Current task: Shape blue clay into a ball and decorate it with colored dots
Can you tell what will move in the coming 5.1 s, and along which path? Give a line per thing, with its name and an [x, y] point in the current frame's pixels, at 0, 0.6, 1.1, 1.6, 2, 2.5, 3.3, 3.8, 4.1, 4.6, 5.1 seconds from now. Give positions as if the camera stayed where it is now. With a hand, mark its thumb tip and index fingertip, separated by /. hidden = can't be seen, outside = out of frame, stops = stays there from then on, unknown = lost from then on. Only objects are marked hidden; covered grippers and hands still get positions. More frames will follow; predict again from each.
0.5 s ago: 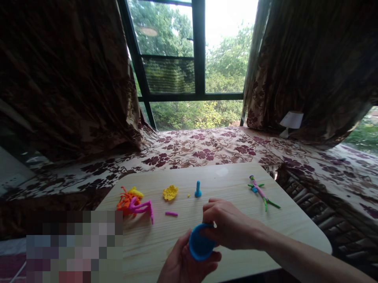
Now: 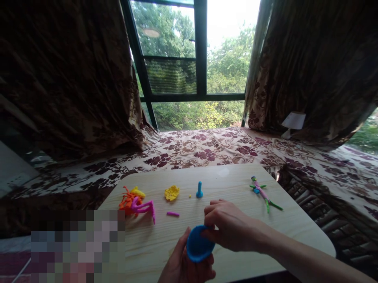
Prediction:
blue clay dome: [200, 244] [204, 246] [199, 247] [199, 249] [191, 238] [201, 229] [198, 177] [198, 184] [197, 186] [202, 186] [204, 186]
left hand: [196, 230]/[210, 243] [194, 233]/[212, 247] [192, 230]/[209, 248] [194, 232]/[211, 246] [186, 229]/[200, 234] [192, 222]/[192, 210] [193, 171]/[194, 169] [193, 178]/[194, 177] [193, 179]/[194, 179] [196, 180]/[195, 179] [201, 180]/[201, 177]
right hand: [205, 236]/[215, 237] [201, 240]/[206, 239] [200, 238]/[211, 242] [203, 237]/[212, 239] [200, 248]/[195, 224] [212, 216]/[203, 211] [205, 191]/[202, 183] [204, 189]/[201, 188] [203, 190]/[200, 189] [205, 190]/[204, 187] [211, 190]/[210, 186]

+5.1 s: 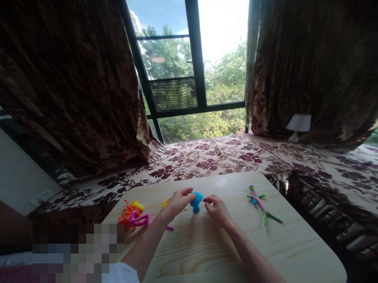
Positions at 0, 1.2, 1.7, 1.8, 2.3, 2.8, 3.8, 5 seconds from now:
blue clay dome: [196, 199] [179, 190] [180, 242] [180, 240] [179, 252] [180, 257] [180, 253] [185, 250]
left hand: [192, 192]/[193, 189] [172, 191]/[174, 186] [166, 232]/[181, 230] [166, 240]/[178, 229] [176, 253]/[181, 236] [179, 260]/[187, 240] [177, 267]/[173, 234] [178, 254]/[178, 240]
right hand: [204, 202]/[203, 198] [192, 203]/[194, 197] [180, 232]/[174, 231] [181, 232]/[175, 233] [179, 246]/[180, 249] [177, 251]/[179, 252] [177, 244]/[181, 253] [188, 239]/[199, 251]

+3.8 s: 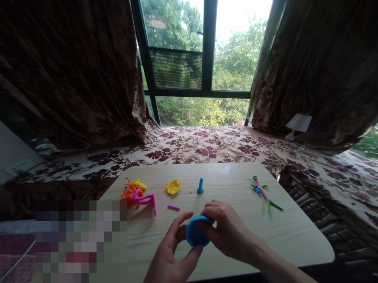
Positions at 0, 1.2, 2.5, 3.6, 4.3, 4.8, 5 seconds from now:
blue clay dome: [198, 231] [204, 229] [204, 231] [202, 233] [203, 235] stops
left hand: [202, 245]/[193, 214] [203, 233]/[197, 220] [203, 233]/[203, 217] [201, 234]/[200, 219] [200, 237]/[200, 220] [202, 237]/[203, 220] [200, 233]/[200, 221]
right hand: [199, 224]/[204, 232] [209, 219]/[220, 231] [211, 227]/[220, 233] stops

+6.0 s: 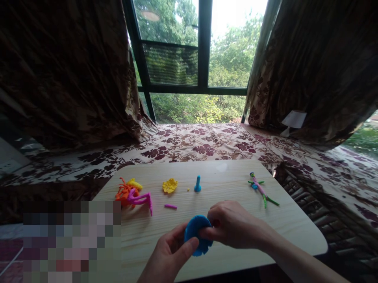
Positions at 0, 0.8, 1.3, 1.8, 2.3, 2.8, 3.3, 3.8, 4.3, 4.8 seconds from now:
blue clay dome: [198, 235] [197, 228] [199, 232] [198, 226] [198, 231] [198, 230] [199, 228] [197, 231] [205, 224] [199, 183]
left hand: [199, 237]/[202, 221] [197, 231]/[198, 216] [195, 232]/[197, 216] [193, 226]/[197, 213] [193, 226]/[197, 213] [192, 227]/[197, 217] [192, 225]/[198, 216] [194, 228]/[200, 219] [191, 211]/[199, 209] [191, 180]/[194, 179]
right hand: [205, 230]/[217, 234] [208, 223]/[218, 233] [208, 224]/[218, 233] [208, 223]/[220, 233] [207, 222]/[221, 230] [208, 224]/[222, 232] [207, 222]/[220, 230] [208, 227]/[214, 232] [215, 223]/[210, 224] [212, 194]/[208, 171]

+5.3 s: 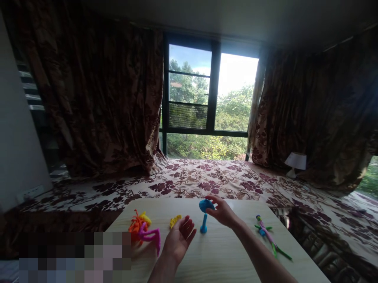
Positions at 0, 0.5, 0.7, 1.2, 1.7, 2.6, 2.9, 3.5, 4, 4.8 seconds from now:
blue clay dome: [207, 206] [203, 217] [203, 217] [205, 218] [204, 217] [207, 217] [211, 209] [220, 248] [218, 254] [211, 255]
left hand: [185, 216]/[188, 215] [178, 229]/[180, 227] [177, 230]/[180, 228] [173, 231]/[175, 229] [156, 248]/[156, 241] [207, 225]/[204, 222] [206, 224]/[204, 222] [217, 247]/[213, 235] [218, 253]/[219, 248] [213, 252]/[212, 239]
right hand: [206, 208]/[206, 199] [203, 215]/[203, 210] [203, 216]/[203, 210] [210, 209]/[209, 204] [205, 213]/[205, 208] [208, 213]/[207, 209] [214, 207]/[212, 202] [229, 236]/[218, 239] [221, 248]/[216, 242] [220, 252]/[214, 242]

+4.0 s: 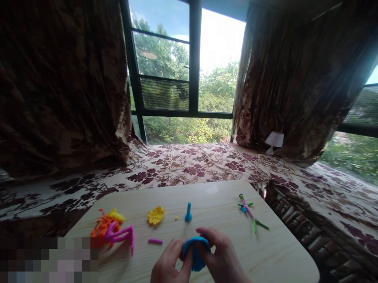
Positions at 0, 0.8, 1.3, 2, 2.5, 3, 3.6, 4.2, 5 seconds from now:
blue clay dome: [196, 252] [187, 258] [197, 252] [207, 246] [207, 239] stops
short magenta clay stick: [155, 241] [155, 241] [155, 241] [155, 241] [155, 241] [165, 256] [181, 280] [177, 275] [184, 274]
tiny yellow clay bit: [176, 219] [176, 219] [176, 219] [176, 219] [176, 219] [181, 230] [190, 253] [195, 242] [168, 241]
left hand: [196, 251]/[197, 246] [189, 253]/[188, 238] unknown
right hand: [199, 245]/[194, 239] [197, 252]/[191, 242] [203, 257]/[196, 236] [208, 235]/[205, 227] [179, 231]/[178, 230] unknown

